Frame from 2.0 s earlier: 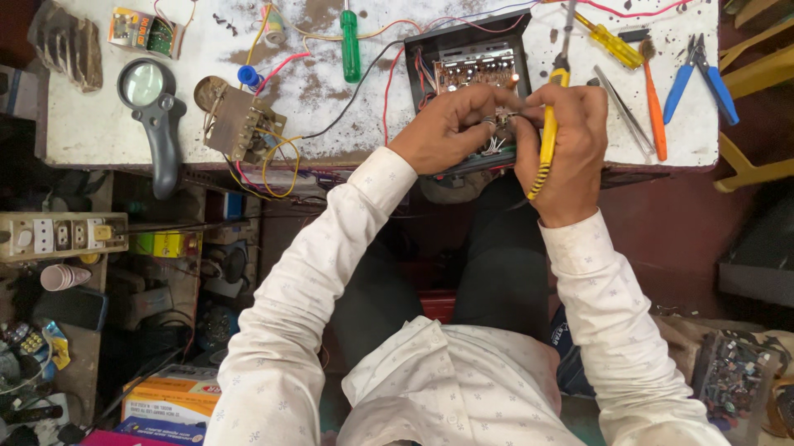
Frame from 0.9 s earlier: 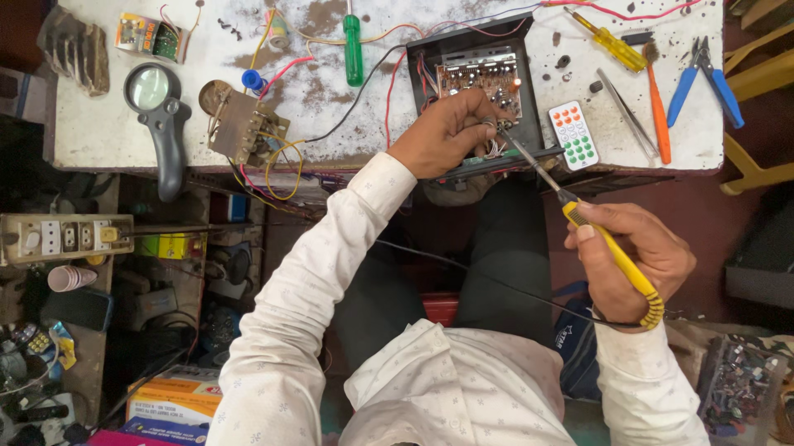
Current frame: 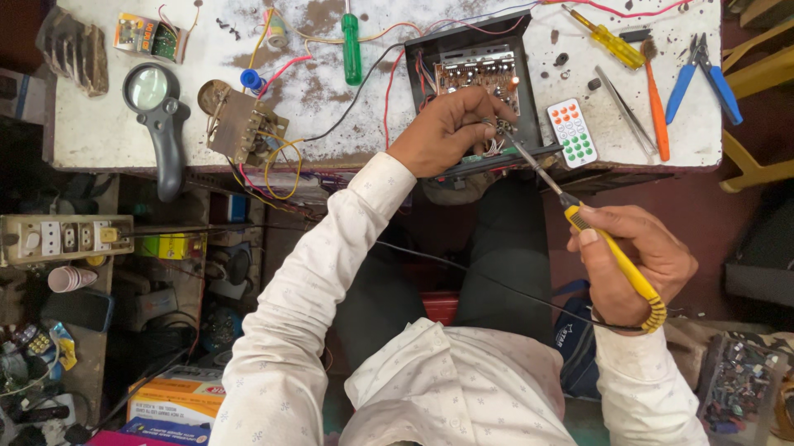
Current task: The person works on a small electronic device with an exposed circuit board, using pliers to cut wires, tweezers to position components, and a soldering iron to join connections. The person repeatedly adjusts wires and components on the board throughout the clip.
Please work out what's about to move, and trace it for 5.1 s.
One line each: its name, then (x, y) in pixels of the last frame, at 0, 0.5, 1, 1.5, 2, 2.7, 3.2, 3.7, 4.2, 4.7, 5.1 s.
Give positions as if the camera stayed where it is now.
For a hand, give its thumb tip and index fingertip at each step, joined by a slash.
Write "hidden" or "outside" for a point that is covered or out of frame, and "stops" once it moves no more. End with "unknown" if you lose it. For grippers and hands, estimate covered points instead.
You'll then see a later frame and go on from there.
yellow soldering iron: (579, 221) (575, 221) (586, 211) (598, 113) (577, 76) (643, 106) (239, 218) (99, 115) (82, 115) stops
left hand: (490, 129)/(489, 127) (490, 130)/(490, 126) (491, 131)/(489, 127) (485, 126)/(486, 123) (487, 130)/(493, 124) (463, 135)/(461, 103) (259, 275)/(256, 256) (108, 147)/(91, 138) (304, 168)/(301, 158) (493, 132)/(486, 125) (479, 128)/(472, 124)
right hand: (588, 227)/(586, 216) (581, 232)/(577, 217) (600, 215)/(597, 204) (552, 142)/(573, 125) (537, 117)/(552, 94) (588, 131)/(600, 132) (310, 279)/(297, 239) (502, 167)/(503, 162) (503, 129)/(509, 115) (515, 101)/(521, 101) (514, 116)/(520, 101)

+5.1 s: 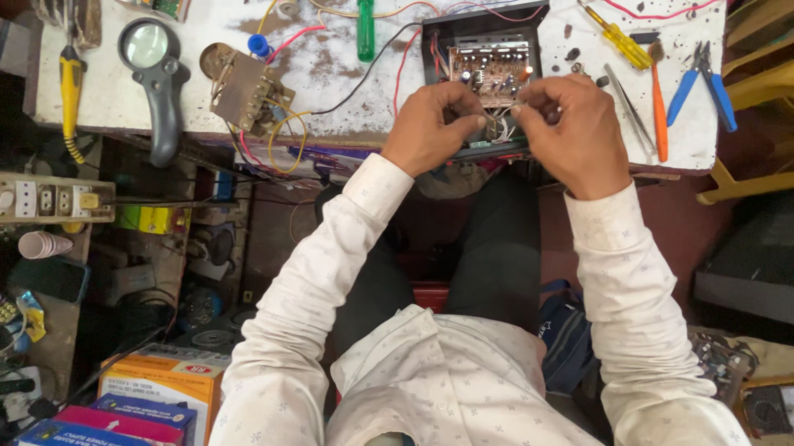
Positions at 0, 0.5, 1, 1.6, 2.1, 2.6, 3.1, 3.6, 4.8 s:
left hand: (482, 120)/(475, 115) (489, 126)/(486, 118) (490, 121)/(487, 117) (490, 115)/(486, 111) (486, 115)/(483, 112) (487, 118)/(481, 114) (482, 114)/(487, 94) (494, 123)/(487, 112) (497, 108)/(495, 106)
right hand: (519, 110)/(525, 95) (504, 121)/(508, 110) (507, 112)/(511, 111) (505, 116)/(506, 108) (500, 119)/(508, 115) (508, 114)/(513, 113) (510, 106)/(512, 108) (519, 122)/(522, 112) (513, 108)/(513, 101)

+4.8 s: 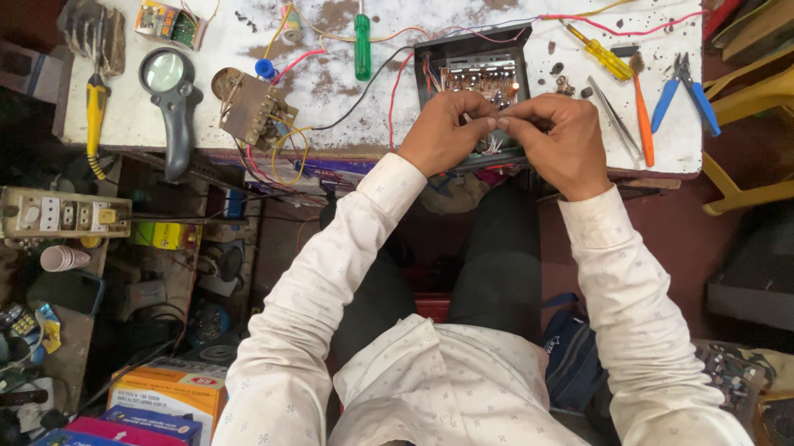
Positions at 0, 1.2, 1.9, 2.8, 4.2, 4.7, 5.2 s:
left hand: (492, 122)/(490, 121) (462, 87)/(483, 101) (496, 121)/(493, 117) (493, 118)/(491, 116) (458, 133)/(460, 121) (475, 147)/(467, 134) (461, 132)/(467, 107)

